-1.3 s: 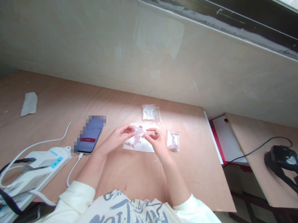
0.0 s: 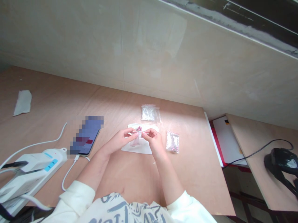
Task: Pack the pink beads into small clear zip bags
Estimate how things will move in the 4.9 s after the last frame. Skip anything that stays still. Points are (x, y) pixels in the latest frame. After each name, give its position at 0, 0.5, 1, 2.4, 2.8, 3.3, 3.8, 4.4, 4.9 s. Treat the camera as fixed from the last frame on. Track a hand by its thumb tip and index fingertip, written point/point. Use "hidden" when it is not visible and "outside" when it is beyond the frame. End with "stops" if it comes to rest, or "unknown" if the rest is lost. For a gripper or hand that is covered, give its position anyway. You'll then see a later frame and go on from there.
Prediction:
small clear zip bag: (136, 140) (138, 143) (135, 144) (174, 141) stops
small clear zip bag: (152, 113) (152, 113) (152, 113) (152, 113) (152, 113) (156, 116) (144, 139) (141, 142) (134, 143)
left hand: (138, 133)/(138, 138) (138, 133)/(139, 137) (134, 130)/(133, 134) (125, 136)/(125, 140) (125, 136)/(125, 140) (124, 136)/(125, 141) (137, 141)/(139, 143) (138, 146)/(134, 149) (132, 144)/(139, 136)
right hand: (141, 132)/(144, 134) (140, 133)/(142, 136) (140, 140)/(134, 145) (176, 140)/(176, 141) (169, 133)/(170, 129) (162, 121)/(158, 118) (154, 139)/(153, 136) (142, 144)/(142, 151) (141, 144)/(140, 149)

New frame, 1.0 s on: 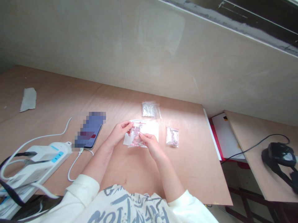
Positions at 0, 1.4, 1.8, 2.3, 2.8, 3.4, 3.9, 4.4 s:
small clear zip bag: (137, 134) (173, 135) stops
small clear zip bag: (152, 110) (152, 110) (152, 110) (156, 112) (145, 133) (142, 136) (135, 136) (128, 132)
left hand: (135, 124)/(135, 128) (127, 130)/(127, 134) (127, 130)/(127, 135) (126, 130)/(126, 135) (139, 134)/(140, 135) (139, 137)/(135, 141) (133, 136)/(140, 129) (130, 137)/(132, 126)
right hand: (141, 133)/(135, 138) (176, 135)/(176, 136) (169, 127)/(170, 124) (162, 117)/(159, 114) (154, 133)/(153, 130) (143, 136)/(143, 142) (142, 136)/(141, 141) (141, 139)/(140, 137)

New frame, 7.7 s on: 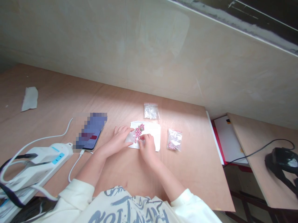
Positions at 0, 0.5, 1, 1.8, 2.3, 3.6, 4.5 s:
small clear zip bag: (131, 137) (131, 137) (130, 137) (141, 140) (143, 138) (152, 142) (175, 139)
left hand: (132, 142)/(135, 131) (132, 142)/(134, 131) (131, 142)/(134, 131) (137, 134)/(137, 135) (139, 134)/(140, 137) (139, 129)/(140, 129) (126, 131)/(127, 132)
right hand: (141, 140)/(139, 139) (139, 141)/(139, 139) (139, 141)/(138, 141) (150, 136)/(151, 133) (150, 133)/(151, 137) (155, 138)/(155, 141) (162, 121)/(163, 115)

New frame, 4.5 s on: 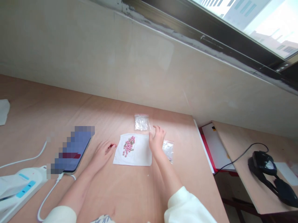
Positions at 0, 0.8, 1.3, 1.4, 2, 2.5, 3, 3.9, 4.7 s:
small clear zip bag: (151, 128) (136, 142) (132, 156) (132, 153) (127, 151) (121, 149) (120, 150) stops
left hand: (115, 146)/(116, 147) (125, 147)/(128, 143) (132, 161)/(130, 163) (132, 159)/(129, 163) (124, 150)/(135, 143) (124, 154)/(128, 140) (122, 153)/(127, 142) (121, 153)/(127, 142) (118, 153)/(125, 142)
right hand: (153, 133)/(153, 127) (147, 143)/(144, 143) (133, 157)/(133, 161) (134, 156)/(133, 161) (136, 154)/(137, 159) (133, 148)/(133, 150) (129, 148)/(128, 146) (127, 156)/(127, 158) (126, 152)/(126, 150)

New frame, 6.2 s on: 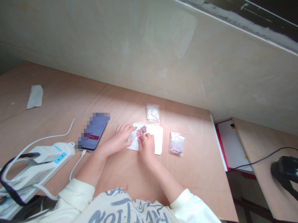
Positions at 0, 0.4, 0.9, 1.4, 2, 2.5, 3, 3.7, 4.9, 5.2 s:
small clear zip bag: (132, 136) (135, 137) (147, 140) (147, 139) (147, 139) (146, 138) (148, 141) (179, 141) stops
small clear zip bag: hidden hidden hidden hidden hidden hidden hidden hidden (154, 119) (149, 136)
left hand: (131, 139)/(138, 130) (139, 140)/(140, 128) (143, 135)/(143, 136) (143, 135)/(141, 139) (144, 136)/(144, 139) (142, 133)/(140, 139) (146, 136)/(146, 141) (139, 129)/(139, 132) (135, 131)/(137, 130) (142, 138)/(141, 141)
right hand: (141, 139)/(139, 139) (139, 140)/(137, 139) (154, 138)/(153, 139) (152, 138)/(151, 141) (153, 136)/(152, 139) (152, 136)/(150, 138) (149, 136)/(150, 141) (180, 138)/(179, 140) (163, 125)/(160, 124) (158, 138)/(159, 136)

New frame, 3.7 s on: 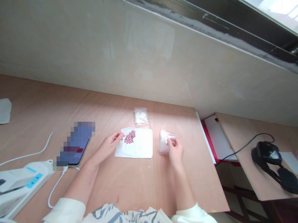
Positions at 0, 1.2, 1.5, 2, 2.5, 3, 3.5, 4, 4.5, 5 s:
small clear zip bag: hidden (139, 123) (136, 141) (131, 149) (131, 150) (127, 148) (119, 140) stops
left hand: (125, 135)/(126, 138) (120, 138)/(124, 136) (128, 144)/(127, 147) (133, 151)/(127, 156) (130, 149)/(122, 154) (123, 147)/(132, 139) (124, 145)/(126, 134) (123, 144)/(127, 134) (123, 143)/(124, 135) (123, 143)/(125, 136)
right hand: (167, 138)/(167, 141) (148, 128)/(146, 127) (146, 142)/(147, 140) (132, 148)/(132, 152) (135, 149)/(137, 153) (135, 152)/(137, 156) (135, 137)/(136, 139) (135, 136)/(136, 137) (135, 136)/(136, 136) (131, 137)/(131, 138)

